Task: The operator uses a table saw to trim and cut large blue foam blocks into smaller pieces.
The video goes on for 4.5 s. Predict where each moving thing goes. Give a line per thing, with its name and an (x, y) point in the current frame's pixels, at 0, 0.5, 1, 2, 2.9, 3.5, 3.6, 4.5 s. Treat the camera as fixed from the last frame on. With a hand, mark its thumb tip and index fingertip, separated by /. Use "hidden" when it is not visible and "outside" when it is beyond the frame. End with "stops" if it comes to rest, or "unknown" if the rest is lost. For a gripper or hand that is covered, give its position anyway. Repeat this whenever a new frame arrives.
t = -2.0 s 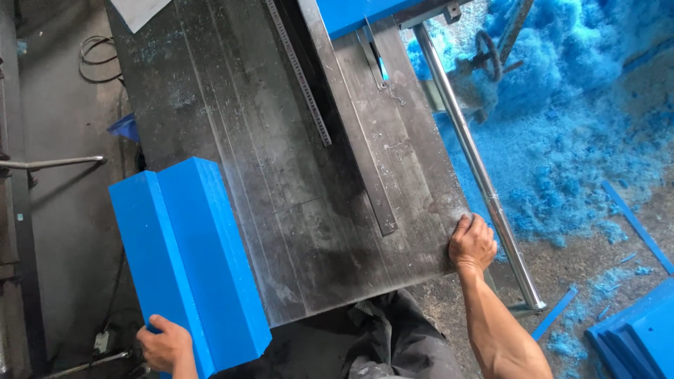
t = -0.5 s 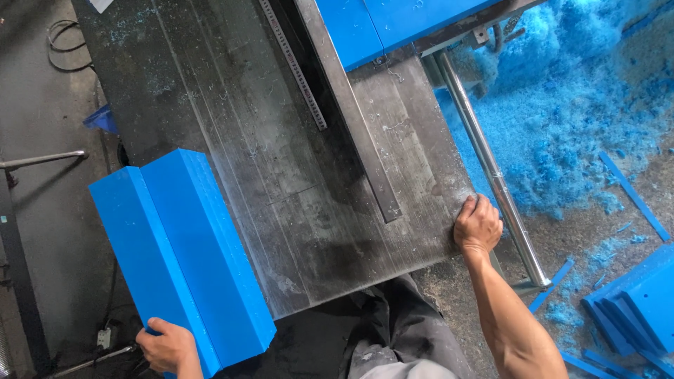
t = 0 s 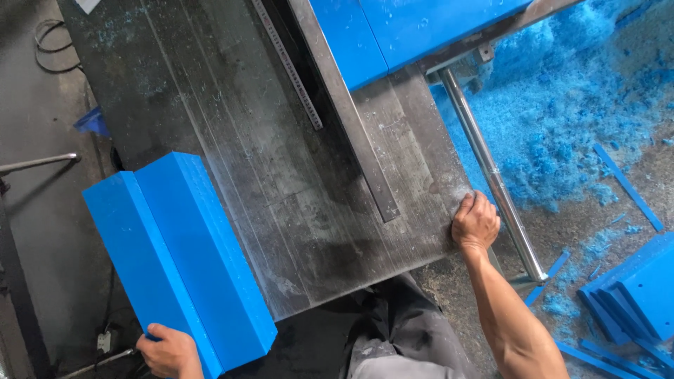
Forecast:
blue foam strip: (351, 40) (351, 40) (351, 40) (362, 58) (412, 223) (265, 353) (204, 346) (184, 277)
left hand: (149, 327)/(148, 337) (152, 331)/(154, 337) (153, 335)/(155, 339) (154, 329)/(154, 334) (165, 311)/(162, 320) (191, 273)/(183, 260) (192, 272)/(183, 256) (180, 276)/(172, 255)
right hand: (469, 196)/(475, 193) (468, 196)/(474, 190) (387, 112)/(381, 98) (382, 138)/(378, 117) (408, 245)/(439, 204) (320, 330)/(353, 281) (269, 312)/(295, 265) (235, 273)/(251, 235)

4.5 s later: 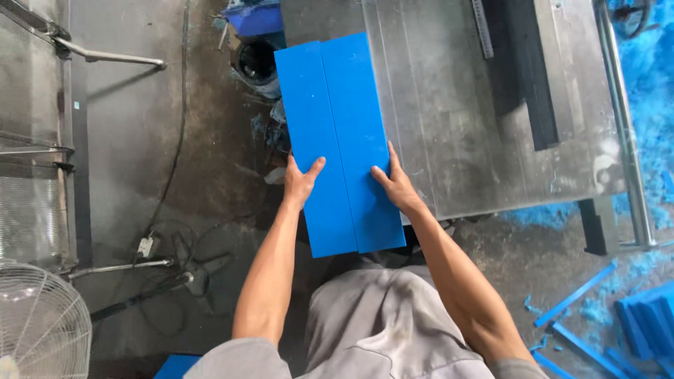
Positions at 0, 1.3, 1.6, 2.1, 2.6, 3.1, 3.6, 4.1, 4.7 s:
left hand: (323, 156)/(305, 141) (316, 154)/(296, 148) (314, 157)/(306, 164) (312, 159)/(306, 168) (322, 157)/(284, 153) (341, 162)/(310, 164) stops
right hand: (373, 167)/(391, 137) (373, 220)/(392, 194) (367, 203)/(389, 176) (367, 199)/(388, 174) (500, 182)/(490, 178) (603, 139)/(614, 133) (604, 142)/(598, 149) stops

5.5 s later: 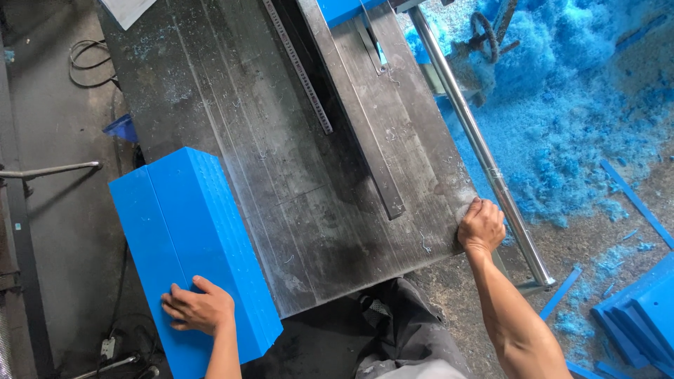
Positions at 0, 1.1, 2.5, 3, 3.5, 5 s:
right hand: (477, 199)/(478, 204) (477, 200)/(479, 205) (477, 200)/(478, 206) (478, 200)/(479, 205) (479, 199)/(480, 204) (398, 150)/(387, 128)

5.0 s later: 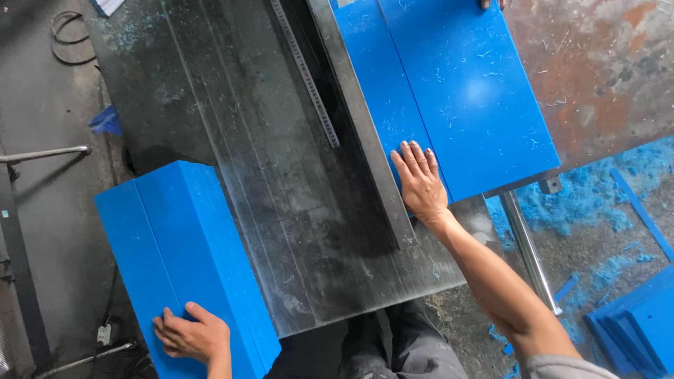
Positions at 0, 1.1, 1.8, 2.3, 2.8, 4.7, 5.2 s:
blue foam strip: (388, 105) (492, 345) outside outside outside outside outside
left hand: (190, 305)/(166, 311) (460, 292)/(445, 280) (270, 330)/(267, 312) (174, 276)/(180, 260) (167, 285)/(167, 258) (306, 378)/(307, 377) unknown
right hand: (406, 174)/(396, 151) outside/(496, 343) (320, 367)/(336, 319) (206, 332)/(216, 301) (205, 334)/(215, 298) unknown

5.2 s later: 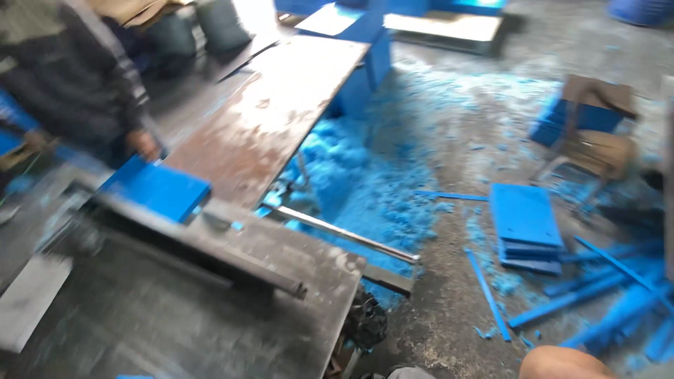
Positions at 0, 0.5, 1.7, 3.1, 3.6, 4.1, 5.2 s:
blue foam strip: hidden hidden hidden (131, 201) (131, 201) (131, 201) (187, 200)

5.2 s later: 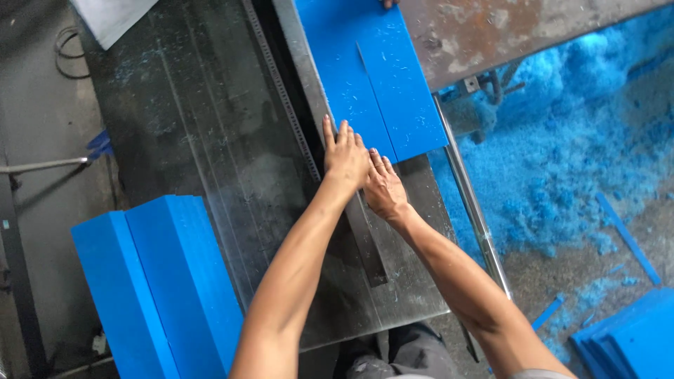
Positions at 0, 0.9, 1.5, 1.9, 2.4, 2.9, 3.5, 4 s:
blue foam strip: (342, 76) (347, 111) (357, 141) (380, 197) (396, 247) (394, 351) (152, 316) (171, 290)
left hand: (362, 164)/(355, 130) (368, 177)/(362, 170) (378, 205)/(374, 206) (402, 267)/(398, 262) (318, 344)/(319, 323) (146, 313)/(135, 307) (150, 310)/(149, 289) (149, 306)/(150, 286)
right hand: (366, 180)/(362, 156) (379, 219)/(368, 196) (393, 254)/(378, 229) (410, 307)/(402, 285) (389, 287)/(415, 248) outside/(436, 340) (199, 338)/(203, 306) (198, 310)/(211, 259)

